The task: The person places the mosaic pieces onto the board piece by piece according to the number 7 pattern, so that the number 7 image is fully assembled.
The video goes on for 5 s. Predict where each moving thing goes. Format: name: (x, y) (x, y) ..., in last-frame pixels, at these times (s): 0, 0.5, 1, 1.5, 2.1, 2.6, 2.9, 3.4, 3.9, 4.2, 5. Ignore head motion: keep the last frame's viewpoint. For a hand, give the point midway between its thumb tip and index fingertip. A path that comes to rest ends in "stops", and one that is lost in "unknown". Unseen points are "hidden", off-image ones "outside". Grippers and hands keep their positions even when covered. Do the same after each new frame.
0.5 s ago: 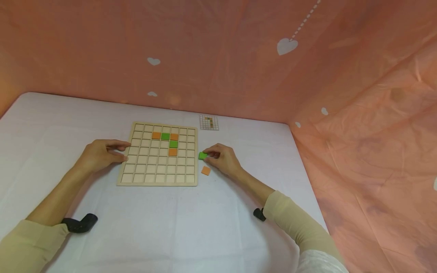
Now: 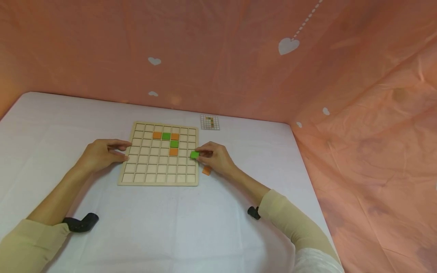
green square mosaic tile: (195, 155) (182, 158) (175, 160) stops
orange square mosaic tile: (207, 171) (207, 171) (207, 171) (207, 171) (207, 171) (207, 171) (207, 171) (207, 171) (206, 171) (206, 171) (188, 167)
right hand: (193, 156) (181, 158) (173, 160) (172, 160) (175, 159) (193, 159) (201, 162) (204, 170) (202, 172) (202, 171) (184, 168)

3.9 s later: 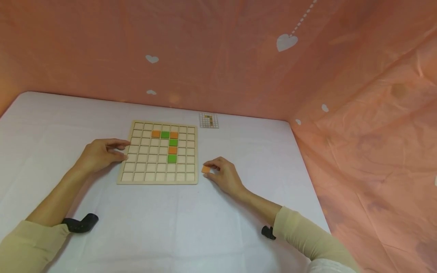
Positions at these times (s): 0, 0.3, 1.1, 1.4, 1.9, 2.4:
orange square mosaic tile: (206, 169) (205, 169) (188, 166) (180, 167) (173, 168) (172, 167)
right hand: (201, 170) (201, 170) (183, 166) (175, 167) (168, 169) (168, 169)

